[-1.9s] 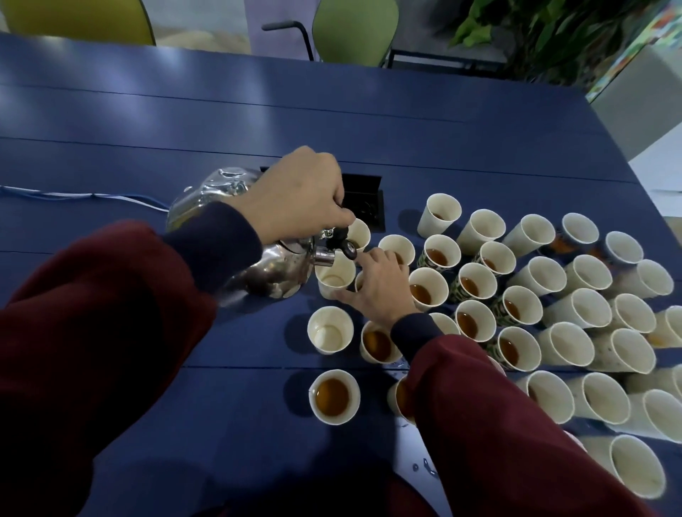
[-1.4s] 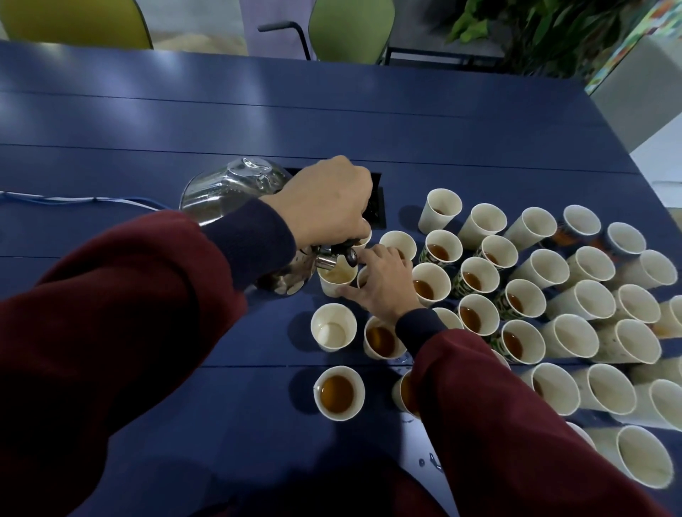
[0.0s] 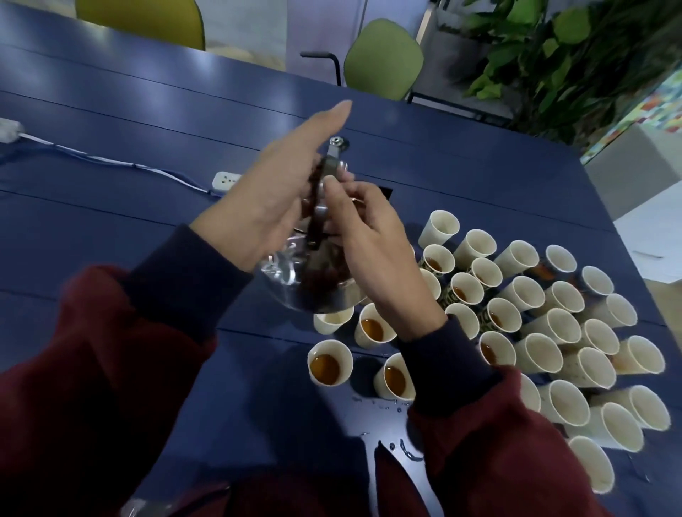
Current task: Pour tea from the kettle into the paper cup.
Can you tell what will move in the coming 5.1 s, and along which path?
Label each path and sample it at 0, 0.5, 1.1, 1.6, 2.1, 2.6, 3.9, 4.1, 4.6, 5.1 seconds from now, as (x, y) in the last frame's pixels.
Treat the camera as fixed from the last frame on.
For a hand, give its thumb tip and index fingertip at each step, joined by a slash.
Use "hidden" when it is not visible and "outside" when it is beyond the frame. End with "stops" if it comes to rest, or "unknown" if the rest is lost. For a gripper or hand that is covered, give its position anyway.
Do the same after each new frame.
stainless steel kettle: (314, 261) (413, 300) (443, 301) (428, 270) (439, 265) (446, 259) (474, 365) (536, 416) outside outside
left hand: (346, 108)/(351, 164) (309, 227)/(313, 234) (340, 335)/(324, 282) (345, 326)/(336, 299) (342, 325)/(334, 302) (340, 325)/(334, 300) (407, 292)/(418, 281) (467, 346)/(482, 323) outside/(642, 398) outside
right hand: (328, 181)/(324, 191) (456, 208)/(433, 240) (389, 235)/(398, 256) (336, 240)/(350, 249) (333, 239)/(348, 246) (337, 234)/(353, 240) (523, 280)/(514, 320) (593, 333)/(583, 347) outside outside

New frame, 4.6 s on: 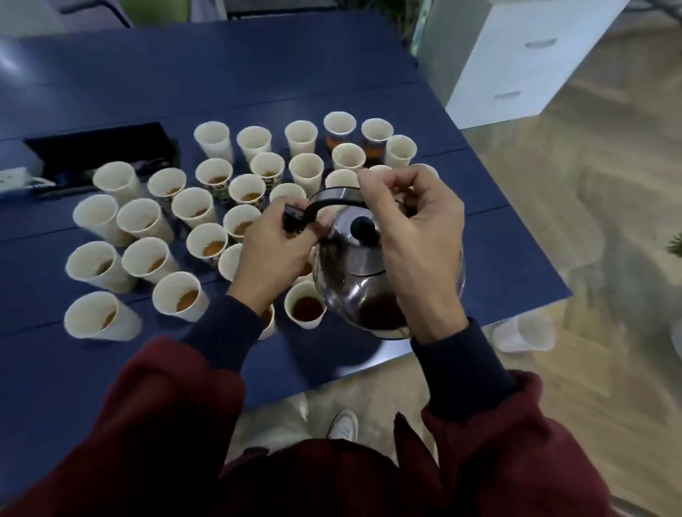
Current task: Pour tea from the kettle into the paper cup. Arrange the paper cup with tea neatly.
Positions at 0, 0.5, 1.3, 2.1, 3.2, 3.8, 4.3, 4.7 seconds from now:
stainless steel kettle: (368, 264) (433, 245) (618, 175) (626, 172) (576, 182) (558, 186) stops
left hand: (331, 210)/(316, 209) (416, 183)/(394, 183) (604, 164)/(583, 164) (625, 155)/(622, 173) (565, 167)/(553, 185) (483, 184)/(480, 187) (434, 251)/(396, 223) (417, 251)/(396, 228)
right hand: (368, 171)/(372, 191) (461, 171)/(463, 179) (645, 146)/(634, 136) (630, 148)/(639, 155) (580, 171)/(582, 165) (491, 190)/(488, 182) (432, 245)/(424, 210) (428, 241)/(429, 215)

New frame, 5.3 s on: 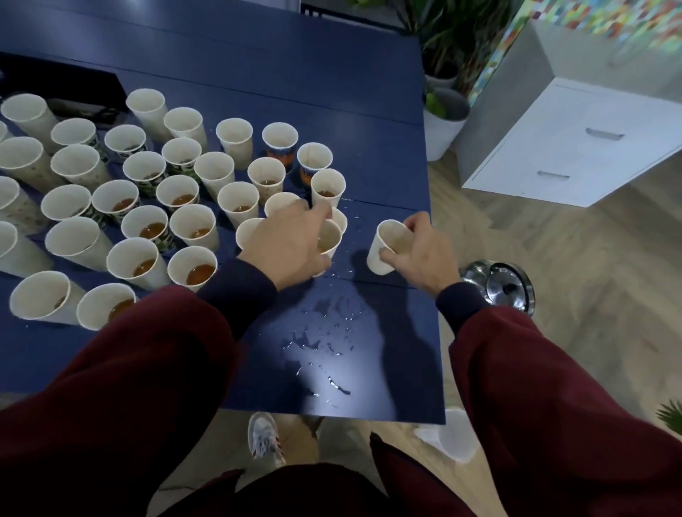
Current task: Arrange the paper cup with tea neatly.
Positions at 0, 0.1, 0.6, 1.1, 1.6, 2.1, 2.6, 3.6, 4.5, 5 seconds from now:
white paper cup: (390, 245) (405, 225) (420, 164) (413, 153) (421, 149) stops
white paper cup: (326, 241) (349, 216) (380, 185) (379, 189) (385, 168) (400, 180) (422, 184) stops
white paper cup: (327, 187) (327, 187) (327, 187) (327, 187) (327, 187) (331, 183) (335, 180) (349, 168) (419, 208) (421, 214)
left hand: (327, 255)/(327, 217) (351, 229)/(350, 195) (387, 183)/(382, 163) (391, 189)/(384, 178) (393, 172)/(380, 151) (392, 166)/(359, 149) (352, 186)/(323, 171) (360, 175)/(336, 162) (374, 214)/(348, 189) (348, 230)/(332, 205)
right hand: (383, 252)/(407, 234) (400, 230)/(422, 208) (419, 162)/(429, 149) (408, 155)/(422, 137) (394, 199)/(398, 166) (390, 196)/(402, 174) (409, 199)/(420, 182) (422, 223)/(432, 205) (405, 225)/(418, 207) (401, 233)/(417, 217)

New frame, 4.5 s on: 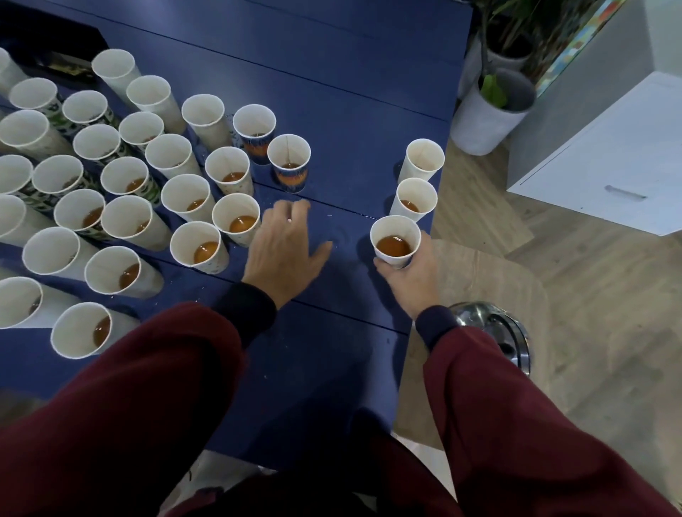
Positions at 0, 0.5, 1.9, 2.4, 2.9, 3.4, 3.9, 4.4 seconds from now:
paper cup with orange print: hidden (292, 242) (380, 298) (389, 296) stops
white paper cup: (237, 217) (237, 217) (242, 215) (244, 216) (266, 235) (306, 391) (371, 361) (374, 354)
left hand: (328, 244)/(302, 208) (299, 255)/(284, 223) (260, 236)/(228, 199) (256, 226)/(224, 199) (279, 247)/(242, 215) (316, 432)/(288, 381) (223, 275)/(167, 238) (208, 270)/(194, 253)
right hand: (376, 258)/(398, 237) (376, 263)/(401, 245) (351, 310)/(380, 289) (364, 318)/(391, 291) (374, 353)/(415, 330) (271, 408)/(300, 383) (344, 382)/(374, 360) (351, 378)/(378, 353)

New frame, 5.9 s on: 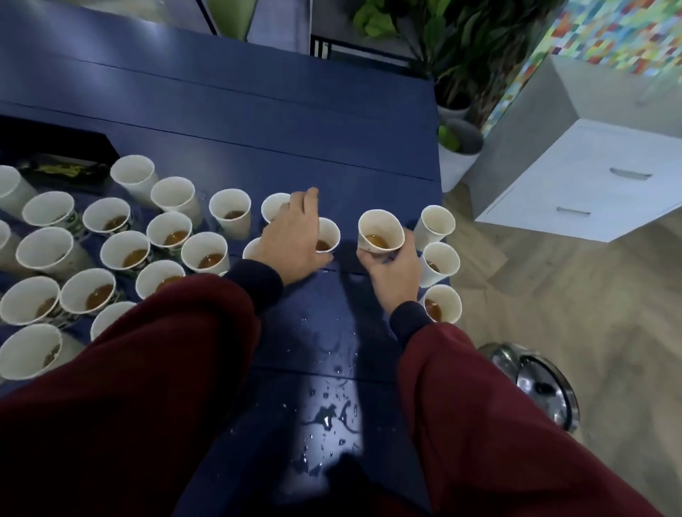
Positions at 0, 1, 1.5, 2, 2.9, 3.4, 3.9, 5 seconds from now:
white speckled paper cup: (380, 233) (386, 219) stops
blue and orange paper cup: (325, 237) (330, 236) (345, 253) (389, 257) (384, 254) stops
blue and orange paper cup: (276, 207) (276, 207) (276, 207) (288, 212) (304, 209) (337, 293) (376, 298) (378, 298)
white speckled paper cup: (253, 249) (253, 249) (253, 249) (253, 249) (253, 249) (253, 249) (271, 254) (292, 258)
left hand: (334, 254)/(312, 192) (332, 246)/(323, 223) (357, 260)/(337, 224) (297, 225)/(270, 201) (312, 223)/(297, 191) (342, 318)/(339, 276) (294, 274)/(267, 234) (301, 274)/(282, 237)
right hand: (359, 248)/(383, 232) (370, 252)/(392, 243) (320, 269)/(344, 249) (367, 261)/(392, 253) (362, 284)/(393, 269) (304, 317)/(335, 282) (350, 314)/(376, 301) (352, 324)/(386, 305)

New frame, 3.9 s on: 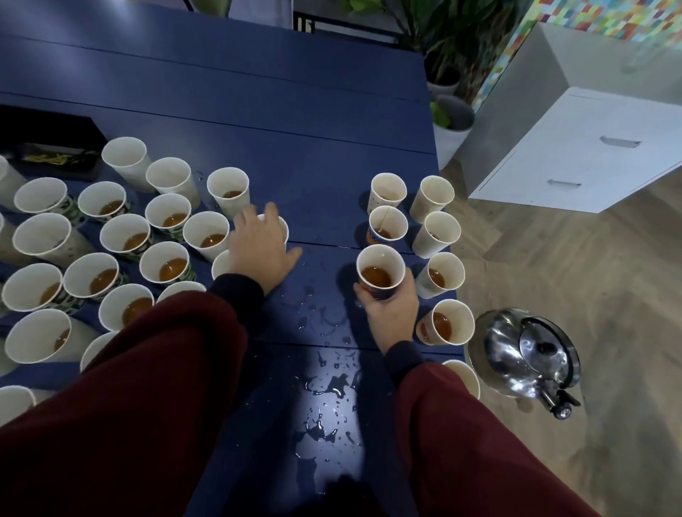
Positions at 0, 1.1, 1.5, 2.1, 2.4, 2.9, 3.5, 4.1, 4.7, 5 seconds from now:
white speckled paper cup: (273, 232) (294, 233) (309, 301) (365, 322) (380, 327) (378, 325) stops
white paper cup: (223, 265) (223, 265) (223, 265) (243, 272) (245, 268) (253, 276) (294, 352) (366, 384) (377, 381) (378, 380)
left hand: (298, 250)/(268, 211) (306, 248)/(284, 212) (323, 319)/(311, 272) (252, 273)/(237, 236) (255, 280)/(237, 259) (265, 291)/(248, 259) (301, 371)/(299, 330) (232, 335)/(204, 296) (223, 330)/(206, 297) (204, 367)/(175, 347)
right hand: (356, 286)/(381, 272) (358, 298)/(390, 277) (300, 334)/(342, 295) (340, 335)/(367, 321) (357, 337)/(386, 323) (350, 340)/(382, 325) (291, 392)/(330, 366) (338, 399)/(366, 380) (348, 407)/(384, 379) (343, 430)/(366, 422)

